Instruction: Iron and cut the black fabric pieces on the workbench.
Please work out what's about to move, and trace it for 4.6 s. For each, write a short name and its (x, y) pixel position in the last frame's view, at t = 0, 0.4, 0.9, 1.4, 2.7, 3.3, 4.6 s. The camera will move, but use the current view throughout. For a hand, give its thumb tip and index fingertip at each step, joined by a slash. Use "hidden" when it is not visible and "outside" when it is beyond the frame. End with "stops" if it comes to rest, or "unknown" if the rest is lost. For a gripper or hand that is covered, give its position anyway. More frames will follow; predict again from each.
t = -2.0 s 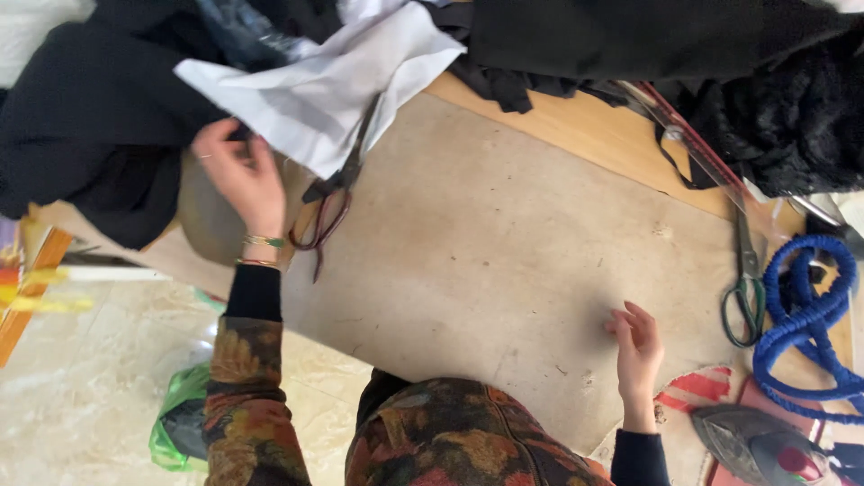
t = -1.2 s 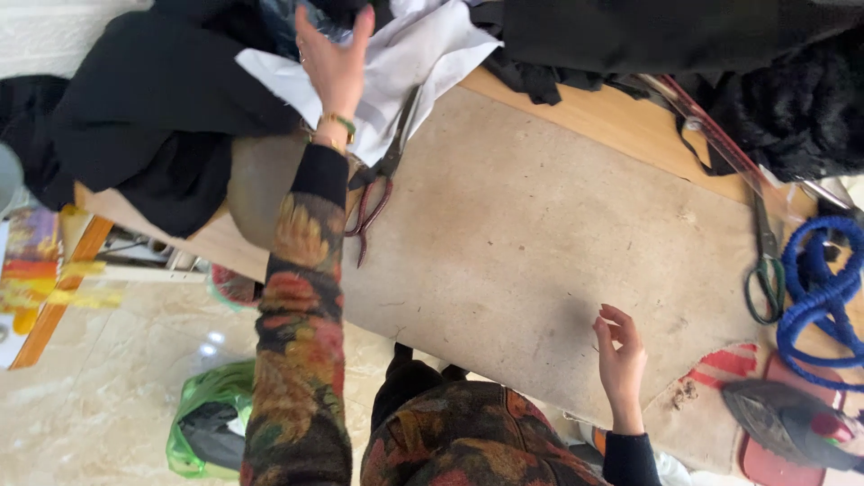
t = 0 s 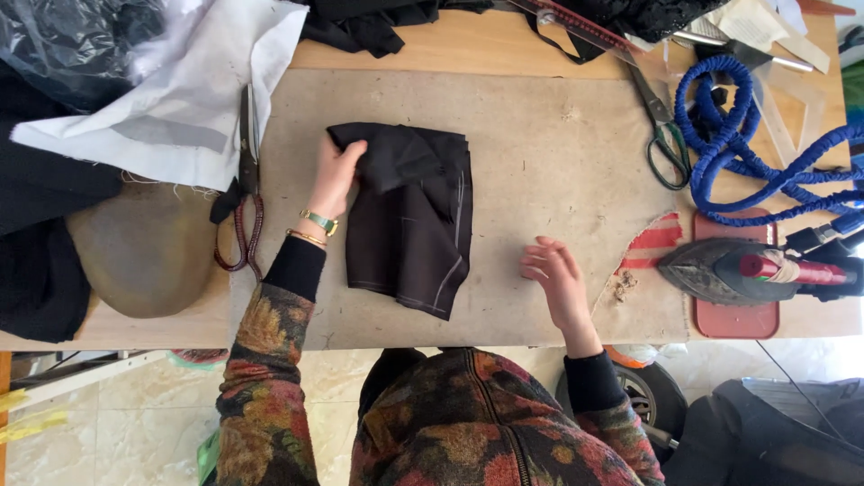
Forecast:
dark fabric panel with chalk lines: (409, 236) (412, 236) (412, 242) (400, 231) (527, 252) (614, 222) (451, 191)
thin wrinkled black fabric: (394, 155) (401, 151) (359, 160) (206, 115) (114, 113) stops
left hand: (371, 135)/(346, 124) (403, 173)/(386, 146) (297, 113)/(294, 106) (40, 75)/(12, 55) (419, 262)/(424, 255) (422, 275)/(429, 262) (344, 308)/(351, 305)
right hand: (549, 250)/(537, 240) (466, 275)/(466, 254) (462, 270)/(464, 266) (491, 248)/(490, 247) (667, 266)/(704, 256) (809, 221)/(818, 200) (579, 281)/(580, 266)

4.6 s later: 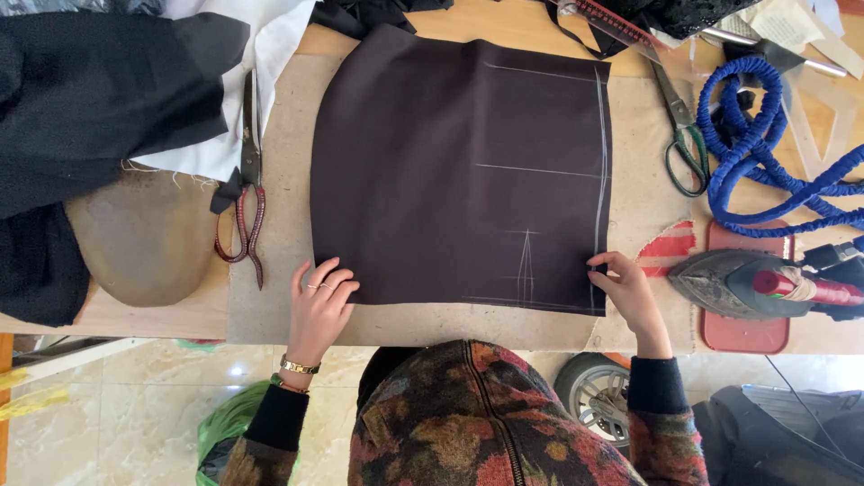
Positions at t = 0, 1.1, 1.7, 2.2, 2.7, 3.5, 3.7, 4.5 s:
dark fabric panel with chalk lines: (462, 175) (460, 174) (457, 183) (454, 110) stops
thin wrinkled black fabric: (121, 84) (121, 84) (121, 84) (121, 84) (121, 84) (337, 121) (403, 212) (419, 228)
left hand: (349, 290)/(356, 288) (319, 246)/(303, 241) (322, 266)/(297, 247) (398, 237)/(387, 200) (251, 141)/(230, 119) (485, 212)/(484, 204) (532, 280)/(533, 249) (373, 192)/(353, 176)
right hand: (589, 274)/(591, 258) (594, 299)/(595, 288) (586, 308)/(587, 296) (533, 231)/(551, 205) (545, 224)/(562, 203) (560, 216)/(574, 195) (577, 214)/(587, 197) (483, 207)/(489, 193)

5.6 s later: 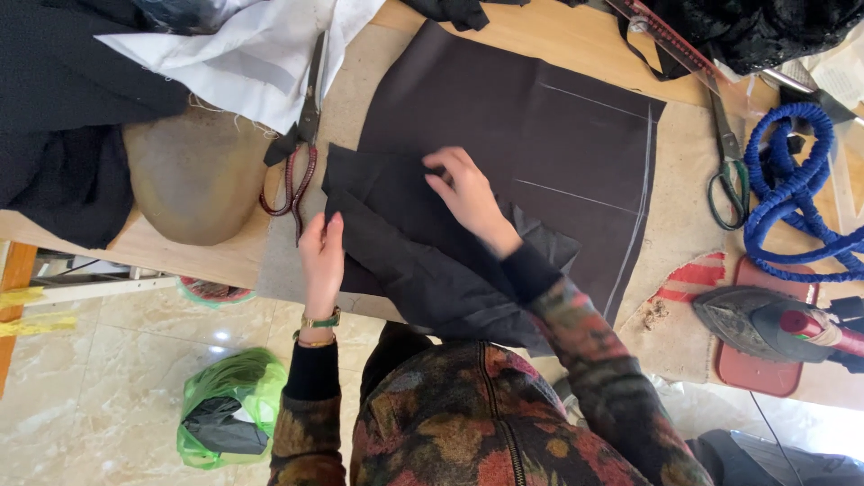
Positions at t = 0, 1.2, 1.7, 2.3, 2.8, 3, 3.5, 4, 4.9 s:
thin wrinkled black fabric: (432, 250) hidden (524, 140) (534, 160) (535, 181) (534, 180) (536, 180) (541, 182) (550, 177)

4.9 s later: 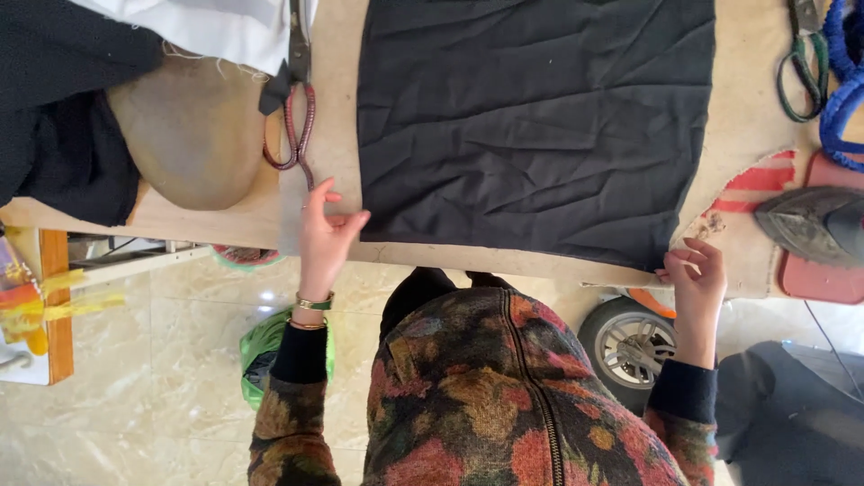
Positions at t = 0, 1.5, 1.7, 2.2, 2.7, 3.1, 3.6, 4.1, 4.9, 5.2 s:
thin wrinkled black fabric: (533, 121) (522, 120) (524, 122) (531, 116) (537, 115) (526, 107) (530, 93) (530, 107) (530, 107) (524, 116)
left hand: (361, 212)/(334, 182) (468, 264)/(464, 241) (465, 263)/(455, 244) (421, 206)/(401, 185) (461, 129)/(455, 98) (406, 57)/(396, 31) (534, 182)/(543, 135) (535, 189)/(542, 142) (408, 210)/(375, 187) (380, 217)/(366, 225)
right hand: (672, 257)/(685, 244) (579, 277)/(586, 260) (580, 280)/(586, 264) (598, 275)/(611, 255) (586, 266)/(598, 246) (585, 268)/(597, 248) (665, 259)/(671, 237) (690, 267)/(690, 249) (613, 237)/(620, 218) (599, 228)/(605, 210)

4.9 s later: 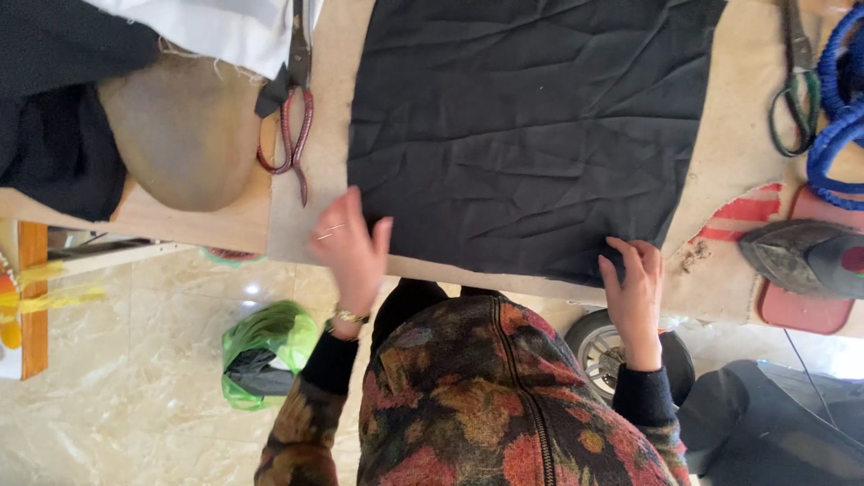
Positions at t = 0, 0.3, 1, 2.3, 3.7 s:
thin wrinkled black fabric: (527, 128) (521, 131) (527, 121) (527, 123) (537, 144)
left hand: (397, 219)/(364, 193) (367, 224)/(352, 232) (356, 225)/(344, 231) outside (384, 226)/(376, 235)
right hand: (603, 259)/(611, 241) (589, 251)/(597, 233) (541, 237)/(541, 216) (549, 229)/(546, 207) (505, 251)/(495, 221)

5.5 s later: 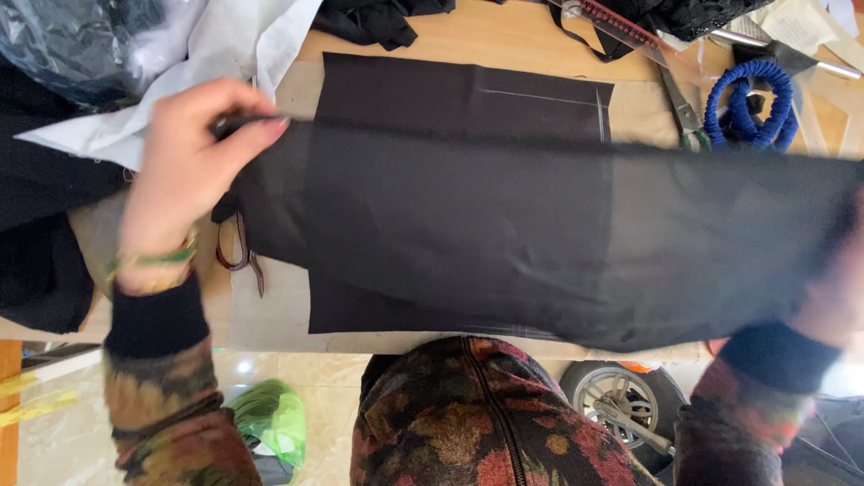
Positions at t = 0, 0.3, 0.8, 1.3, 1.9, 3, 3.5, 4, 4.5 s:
thin wrinkled black fabric: (527, 229) (476, 233) (458, 220) (460, 216) (452, 210) (428, 199) (442, 207) stops
left hand: (282, 125)/(276, 121) (344, 86)/(340, 90) (353, 74)/(346, 73) (358, 138)/(343, 115) (374, 244)/(351, 215) (450, 315)/(438, 323) (412, 301)/(402, 277) (357, 286)/(331, 273) (306, 314)/(280, 300)
right hand: (815, 146)/(820, 147) (641, 127)/(646, 144) (592, 117)/(611, 131) (590, 113)/(622, 96) (569, 185)/(580, 172) (554, 288)/(548, 282) (561, 287)/(562, 275) (537, 287)/(548, 272) (588, 318)/(591, 303)

